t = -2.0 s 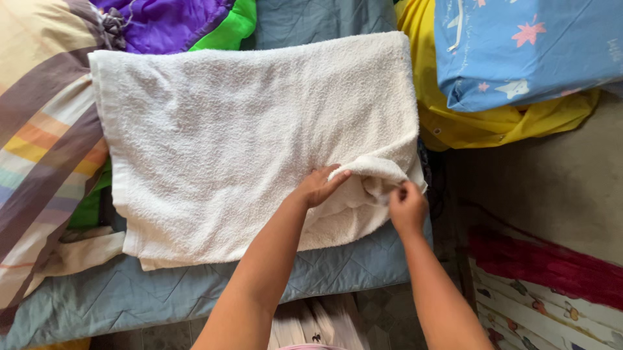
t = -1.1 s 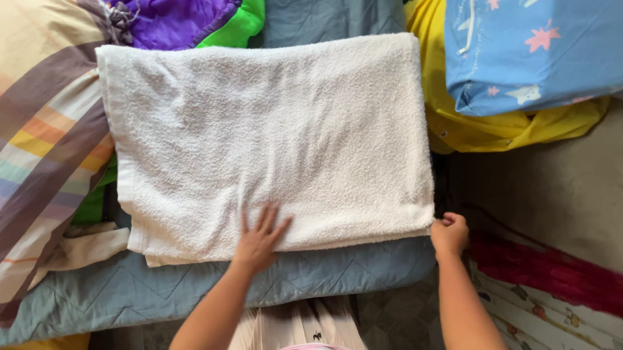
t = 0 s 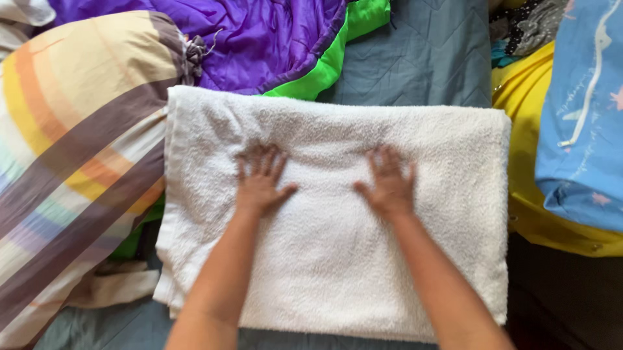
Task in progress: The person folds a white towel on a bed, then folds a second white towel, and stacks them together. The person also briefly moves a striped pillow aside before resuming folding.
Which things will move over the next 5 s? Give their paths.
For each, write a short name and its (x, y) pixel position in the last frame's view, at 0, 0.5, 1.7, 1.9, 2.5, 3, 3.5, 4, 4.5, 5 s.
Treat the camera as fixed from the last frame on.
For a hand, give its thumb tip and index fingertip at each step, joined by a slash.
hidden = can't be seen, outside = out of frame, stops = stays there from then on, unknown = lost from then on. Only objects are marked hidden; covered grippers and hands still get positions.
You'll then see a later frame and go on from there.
white terry towel: (333, 216) (324, 193) outside (363, 110) (363, 225) (350, 230) (355, 210) (351, 206) (345, 203) (338, 206)
left hand: (298, 185)/(284, 151) (242, 119)/(229, 69) outside (83, 163)/(95, 155) (192, 324)/(200, 305) (292, 211)/(290, 182) (260, 144)/(241, 119) (328, 164)/(308, 138) (332, 161)/(313, 135) (300, 125)/(312, 105)
right hand: (353, 184)/(370, 150) (416, 132)/(439, 86) (614, 121)/outside (577, 193)/(597, 181) (501, 337)/(490, 314) (372, 222)/(381, 192) (382, 147)/(398, 122) (343, 161)/(357, 130) (477, 156)/(513, 148) (487, 146)/(488, 133)

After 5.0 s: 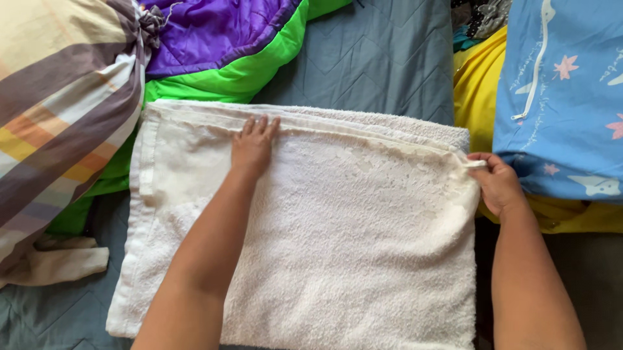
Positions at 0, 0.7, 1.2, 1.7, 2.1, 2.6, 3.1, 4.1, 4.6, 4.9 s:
white terry towel: (302, 233) (295, 240) (296, 244) (316, 254) (256, 258) (223, 246) (217, 245) (218, 230) (222, 225) (228, 225)
left hand: (263, 142)/(277, 121) (355, 236)/(357, 212) (356, 233)/(351, 198) (193, 265)/(168, 240) (127, 292)/(181, 271) (148, 319)/(155, 291) (203, 313)/(174, 280) (163, 251)/(135, 221) (258, 294)/(226, 255) (251, 332)/(223, 293)
right hand: (469, 172)/(470, 158) (360, 235)/(381, 208) (460, 251)/(474, 252) (471, 320)/(461, 301) (236, 320)/(270, 240) (192, 305)/(205, 271) (229, 311)/(241, 265) (209, 156)/(224, 114) (251, 201)/(290, 158) (255, 261)/(306, 225)

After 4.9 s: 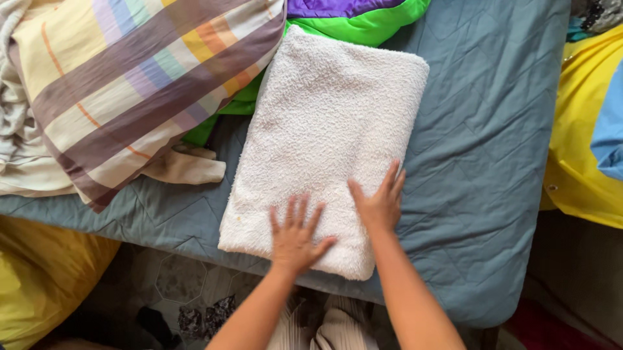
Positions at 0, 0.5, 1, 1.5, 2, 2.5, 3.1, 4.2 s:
white terry towel: (326, 151) (319, 156) (381, 167) (455, 197) (442, 191) (482, 180) stops
striped plaid pillow: (141, 83) (141, 83) (141, 83) (141, 83) (141, 83) (141, 83) (141, 83) (118, 36)
left hand: (335, 239)/(321, 200) (254, 206)/(226, 198) (341, 225)/(322, 215) (409, 230)/(379, 219) (416, 276)/(407, 238) (360, 283)/(356, 242) (151, 208)/(116, 192) (38, 100)/(53, 120)
right hand: (347, 183)/(400, 161) (359, 222)/(371, 211) (456, 234)/(466, 216) (534, 269)/(560, 263) (463, 263)/(499, 238) (369, 265)/(398, 233) (248, 209)/(271, 201) (148, 93)/(171, 111)

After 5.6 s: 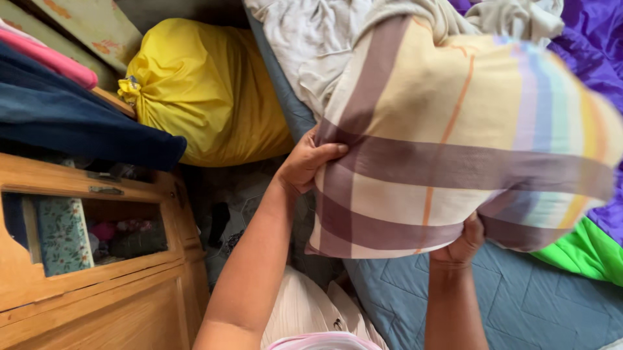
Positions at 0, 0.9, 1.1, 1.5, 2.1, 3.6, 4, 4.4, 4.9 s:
striped plaid pillow: (462, 146) (312, 64) (291, 49) outside (169, 40) (216, 78) stops
cream white sheet: (467, 17) (467, 17) (467, 17) (467, 17) (467, 17) (398, 20) (401, 61) (413, 67) (456, 149)
left hand: (343, 148)/(350, 123) (202, 104)/(244, 107) (199, 100)/(235, 104) (144, 74)/(168, 74) (169, 89)/(136, 89) (298, 93)/(296, 86) (386, 164)/(391, 165) (382, 226)/(390, 223) (360, 147)/(352, 116)
right hand: (470, 214)/(459, 192) (282, 107)/(289, 92) (261, 76)/(269, 60) (186, 30)/(193, 15) (184, 90)/(194, 66) (329, 122)/(334, 125) (408, 161)/(398, 165) (422, 164)/(422, 164) outside

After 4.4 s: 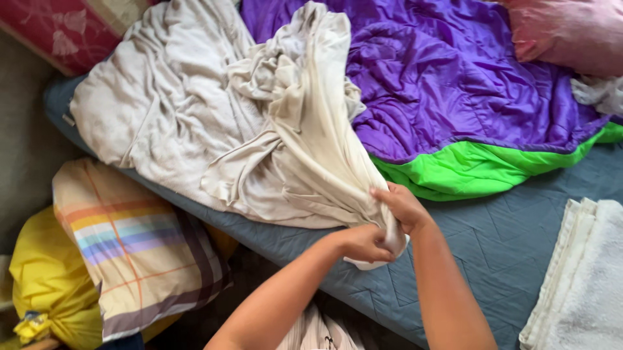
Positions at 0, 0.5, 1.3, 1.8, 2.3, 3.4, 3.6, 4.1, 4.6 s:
cream white sheet: (311, 126) (372, 143) (368, 111) (381, 116) (404, 132) (436, 135) (433, 125) (448, 135) (451, 135)
left hand: (386, 255)/(385, 243) (307, 199)/(278, 178) (268, 171)/(253, 143) (341, 171)/(329, 160) (400, 197)/(384, 171) (392, 125)/(379, 99) (403, 147)/(397, 121) (373, 165)/(368, 151) (334, 94)/(336, 93)
right hand: (374, 188)/(370, 184) (580, 208)/(553, 187) (365, 190)/(369, 189) (358, 173)/(350, 172) (409, 169)/(408, 164) (376, 164)/(374, 158) (387, 158)/(378, 156) (386, 171)/(382, 168) (377, 175)/(369, 174)

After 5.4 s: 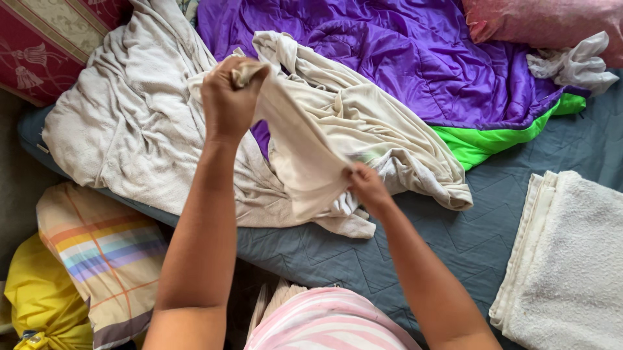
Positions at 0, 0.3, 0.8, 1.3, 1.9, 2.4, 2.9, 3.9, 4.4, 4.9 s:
cream white sheet: (336, 126) (339, 113) (334, 122) (338, 117) (340, 116) (328, 116) (323, 107) (322, 105) (314, 109) (315, 112)
left hand: (270, 74)/(262, 64) (340, 159)/(339, 127) (278, 68)/(278, 69) (325, 146)/(324, 137) (343, 183)/(345, 154) (294, 143)/(280, 107) (348, 138)/(353, 128) (340, 145)/(340, 145) (343, 148)/(331, 112) (409, 178)/(387, 180)
right hand: (344, 170)/(337, 171) (333, 145)/(335, 142) (342, 171)/(338, 168) (338, 171)/(340, 168) (346, 176)/(352, 161) (408, 170)/(405, 159) (406, 169)/(402, 166) (397, 150)/(398, 144) (409, 136)/(413, 126) (419, 129)/(417, 118)

